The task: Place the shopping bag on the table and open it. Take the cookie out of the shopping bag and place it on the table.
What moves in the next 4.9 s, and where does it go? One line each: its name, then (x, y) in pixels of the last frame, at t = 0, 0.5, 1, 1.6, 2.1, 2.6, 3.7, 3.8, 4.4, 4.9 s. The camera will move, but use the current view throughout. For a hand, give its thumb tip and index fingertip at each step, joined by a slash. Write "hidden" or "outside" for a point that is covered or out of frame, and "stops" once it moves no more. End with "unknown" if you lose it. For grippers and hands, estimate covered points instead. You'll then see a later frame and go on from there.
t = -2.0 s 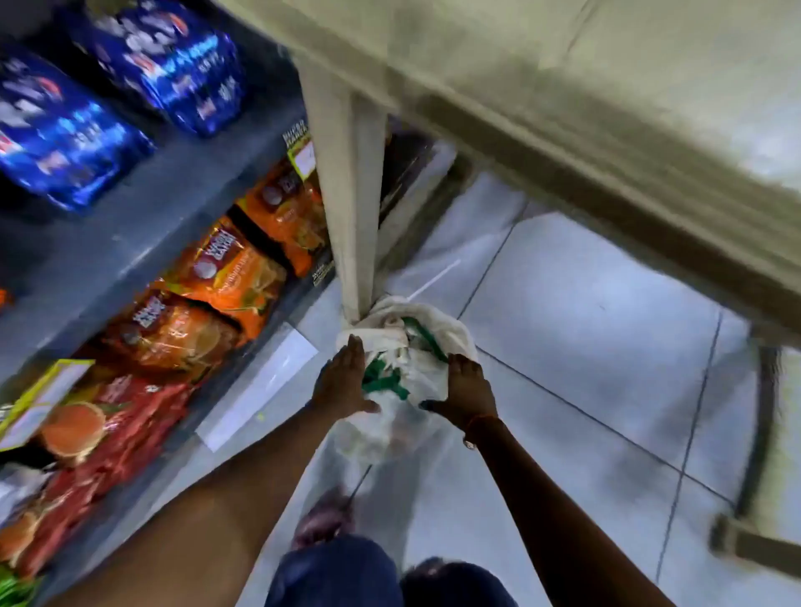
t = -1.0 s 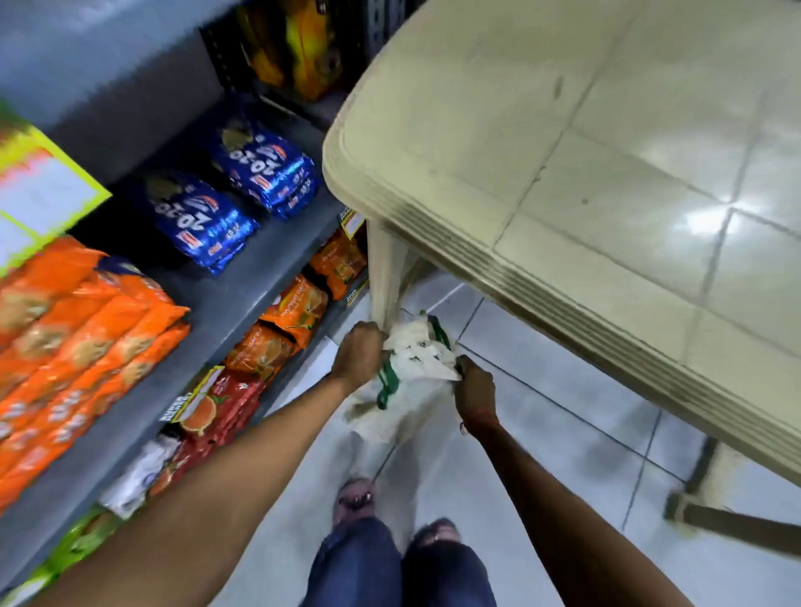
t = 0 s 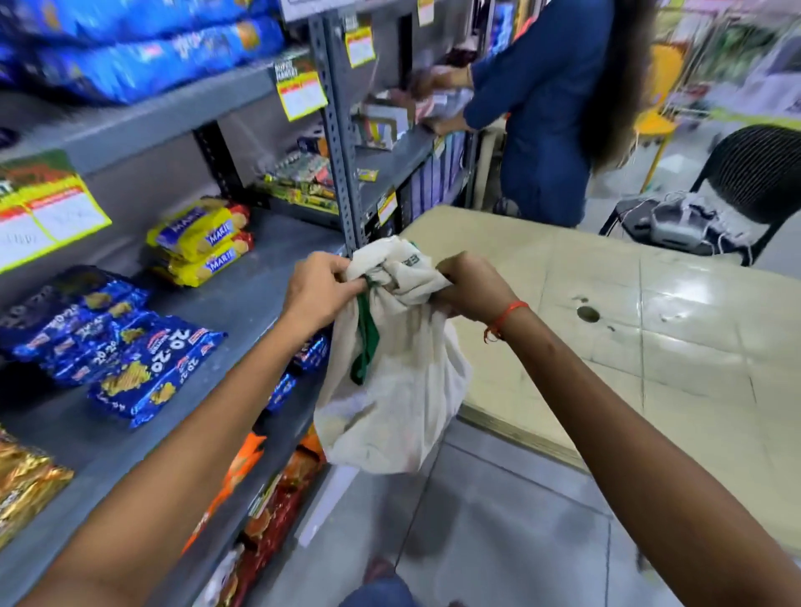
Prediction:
white cloth bag with green handles: (392, 363) (406, 250) (418, 286) (419, 286) (420, 288) (415, 287) (413, 294) stops
left hand: (362, 281)/(350, 294) (390, 200)/(376, 205) (407, 286)/(393, 283) (380, 253)/(383, 254) (419, 260)/(414, 256) (414, 273)/(414, 244) (375, 310)/(381, 270) (377, 305)/(386, 273) (413, 267)/(414, 249) (407, 293)/(404, 264)
right hand: (438, 296)/(449, 300) (450, 203)/(450, 204) (458, 282)/(462, 273) (474, 271)/(475, 274) (444, 274)/(446, 275) (435, 280)/(445, 268) (454, 337)/(470, 294) (451, 327)/(472, 299) (429, 276)/(452, 259) (434, 306)/(458, 284)

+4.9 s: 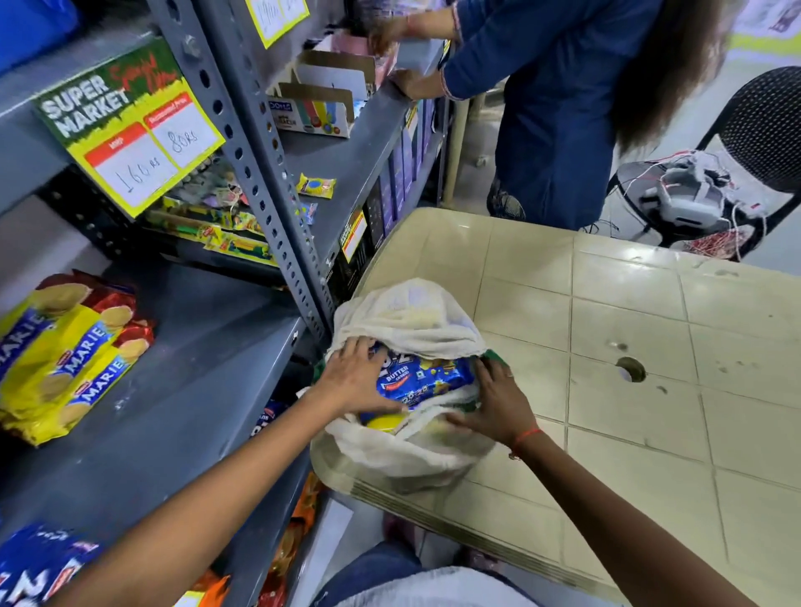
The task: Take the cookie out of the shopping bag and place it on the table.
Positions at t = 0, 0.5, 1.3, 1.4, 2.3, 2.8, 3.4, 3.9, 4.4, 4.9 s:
blue 20-20 butter cookie packs: (416, 378) (402, 377) (461, 398) (486, 410) (558, 375) (566, 364) stops
yellow Marie biscuit pack: (386, 422) (386, 422) (386, 422) (386, 422) (386, 422) (415, 387) (394, 402) (404, 386) (512, 383) (585, 493)
left hand: (402, 397)/(390, 339) (418, 372)/(406, 336) (461, 358)/(422, 335) (481, 378)/(431, 351) (548, 378)/(550, 372) (407, 385)/(406, 390) (395, 409)/(385, 425) (330, 362)/(378, 374) (485, 372)/(482, 357) (556, 468)/(545, 462)
right hand: (442, 409)/(470, 361) (433, 370)/(440, 371) (487, 363)/(479, 378) (502, 391)/(500, 408) (582, 383)/(587, 361) (441, 368)/(433, 370) (407, 435)/(410, 375) (413, 389)/(412, 355) (519, 362)/(508, 363) (582, 461)/(581, 463)

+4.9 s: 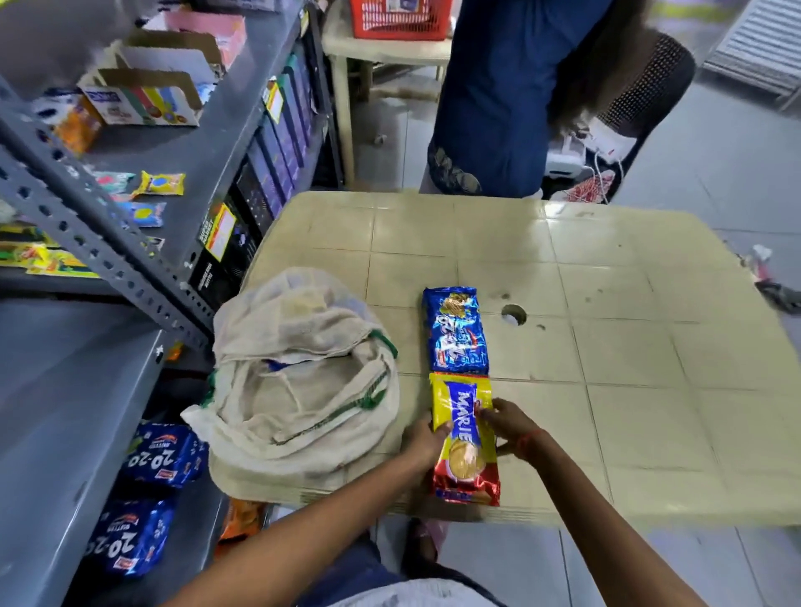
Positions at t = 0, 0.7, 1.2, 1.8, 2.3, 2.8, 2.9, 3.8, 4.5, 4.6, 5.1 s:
yellow Marie biscuit pack: (463, 437) (453, 418) (450, 407) stops
pair of yellow Marie biscuit packs: hidden hidden hidden (290, 302) (284, 306) (284, 317) (288, 319) (280, 319) (297, 333) (305, 333) (407, 310)
left hand: (450, 421)/(444, 418) (424, 390)/(417, 387) (276, 361)/(285, 327) (272, 299)/(265, 272) (243, 318)/(259, 277) (229, 309)/(247, 284) (234, 312)/(249, 290) (223, 338)/(236, 309) (265, 316)/(265, 323) (284, 310)/(279, 328) (415, 294)/(402, 300)
right hand: (473, 408)/(476, 410) (445, 369)/(463, 355) (327, 356)/(332, 329) (296, 281)/(321, 275) (283, 285)/(317, 282) (292, 302)/(302, 281) (308, 302)/(315, 286) (261, 328)/(292, 327) (302, 327)/(303, 334) (311, 332)/(309, 332) (419, 301)/(419, 306)

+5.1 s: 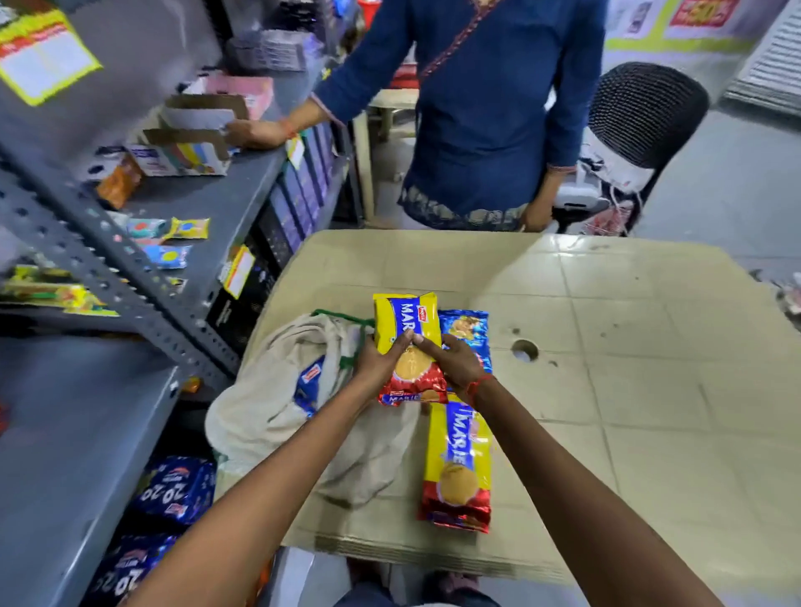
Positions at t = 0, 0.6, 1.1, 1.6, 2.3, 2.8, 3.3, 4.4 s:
white cloth bag with green handles: (313, 403) (313, 403) (313, 403) (309, 410) (333, 416) (330, 415) (317, 410) (317, 410)
pair of yellow Marie biscuit packs: (409, 347) (545, 355) (546, 375) stops
blue 20-20 butter cookie pack: (309, 386) (309, 386) (309, 386) (309, 386) (336, 383) (329, 374) (304, 382) (562, 485)
left hand: (415, 332)/(404, 336) (524, 350)/(522, 346) (471, 339)/(473, 331) (310, 397)/(303, 380) (322, 394)/(295, 380) (312, 350)/(291, 362) (298, 368)/(300, 376) (539, 483)/(534, 451)
right hand: (419, 339)/(420, 343) (558, 354)/(557, 341) (508, 331)/(506, 322) (321, 379)/(320, 381) (335, 402)/(339, 413) (322, 367)/(324, 388) (311, 390)/(313, 393) (578, 473)/(577, 452)

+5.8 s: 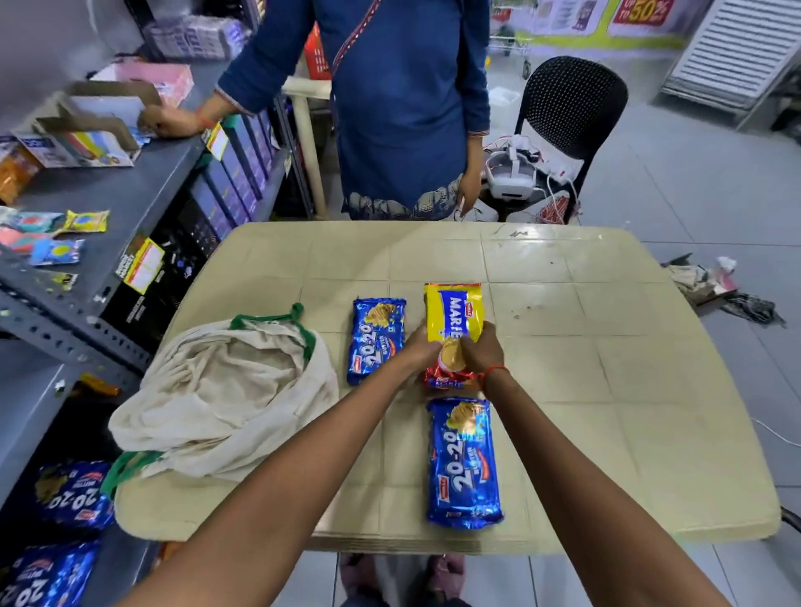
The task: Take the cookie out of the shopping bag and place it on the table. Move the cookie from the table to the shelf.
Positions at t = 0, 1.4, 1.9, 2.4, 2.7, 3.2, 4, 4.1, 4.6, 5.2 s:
yellow Marie biscuit pack: (453, 328) (463, 333) (463, 333) (463, 333) (463, 333) (458, 336) (448, 332) (419, 323) (152, 383) outside
pair of yellow Marie biscuit packs: (451, 379) (451, 379) (451, 379) (451, 379) hidden hidden (480, 355) (453, 346) (205, 414) outside
blue 20-20 butter cookie pack: (463, 462) (403, 453) (371, 347) (376, 334) (368, 330) stops
left hand: (445, 343)/(443, 329) (390, 440)/(387, 432) (353, 346)/(354, 337) (374, 335)/(369, 314) (384, 333)/(377, 329) (463, 360)/(466, 378) (448, 356)/(434, 362) (423, 352)/(409, 356) (68, 411)/(129, 415) outside
right hand: (461, 338)/(475, 329) (422, 442)/(413, 440) (386, 346)/(377, 340) (380, 347)/(394, 323) (403, 306)/(415, 288) (447, 303)/(468, 304) (470, 292)/(473, 298) (448, 282)/(449, 287) (182, 344)/(201, 345) outside

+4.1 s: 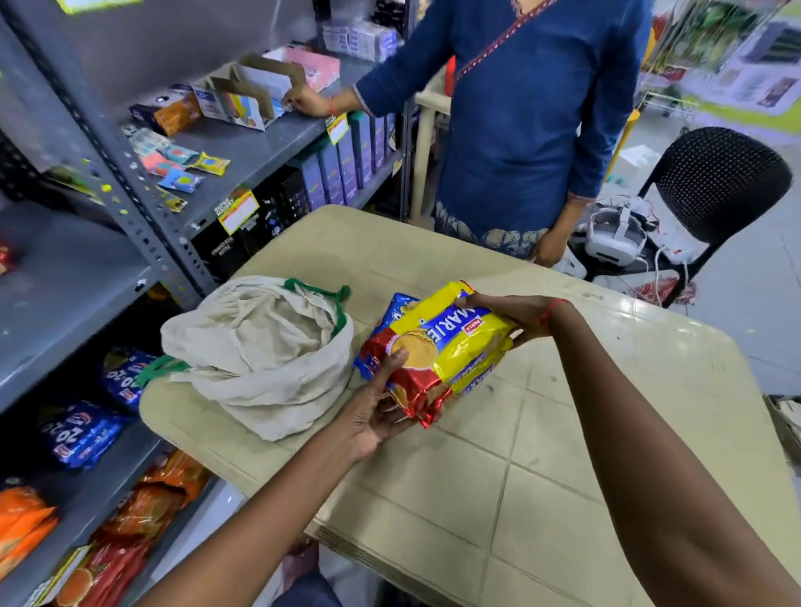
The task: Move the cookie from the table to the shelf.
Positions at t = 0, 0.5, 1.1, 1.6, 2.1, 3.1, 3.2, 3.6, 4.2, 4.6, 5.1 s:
blue 20-20 butter cookie packs: (377, 366) (377, 366) (377, 366) (377, 366) (377, 366) (377, 366) (377, 366) (383, 372) (288, 329) (2, 351) outside
yellow Marie biscuit pack: (434, 340) (190, 302) outside (12, 257) outside outside stops
pair of yellow Marie biscuit packs: (459, 375) (217, 345) (21, 299) (47, 287) (35, 296) (27, 293) stops
blue 20-20 butter cookie pack: (389, 325) (389, 325) (389, 325) (389, 325) (389, 325) (395, 346) (396, 339) (399, 342) (299, 315) (40, 328) outside
left hand: (412, 363)/(412, 367) (118, 297)/(162, 319) outside outside outside (340, 370)/(346, 401) (358, 358)/(368, 392) (381, 347)/(390, 377) (263, 320)/(279, 338) outside/(3, 358) outside
right hand: (482, 312)/(483, 318) (225, 280)/(243, 288) outside/(58, 242) (11, 208)/(60, 233) outside/(69, 234) (381, 300)/(400, 301) (400, 304)/(424, 298) (399, 313)/(423, 317) (329, 285)/(343, 301) (56, 297)/(94, 321) outside

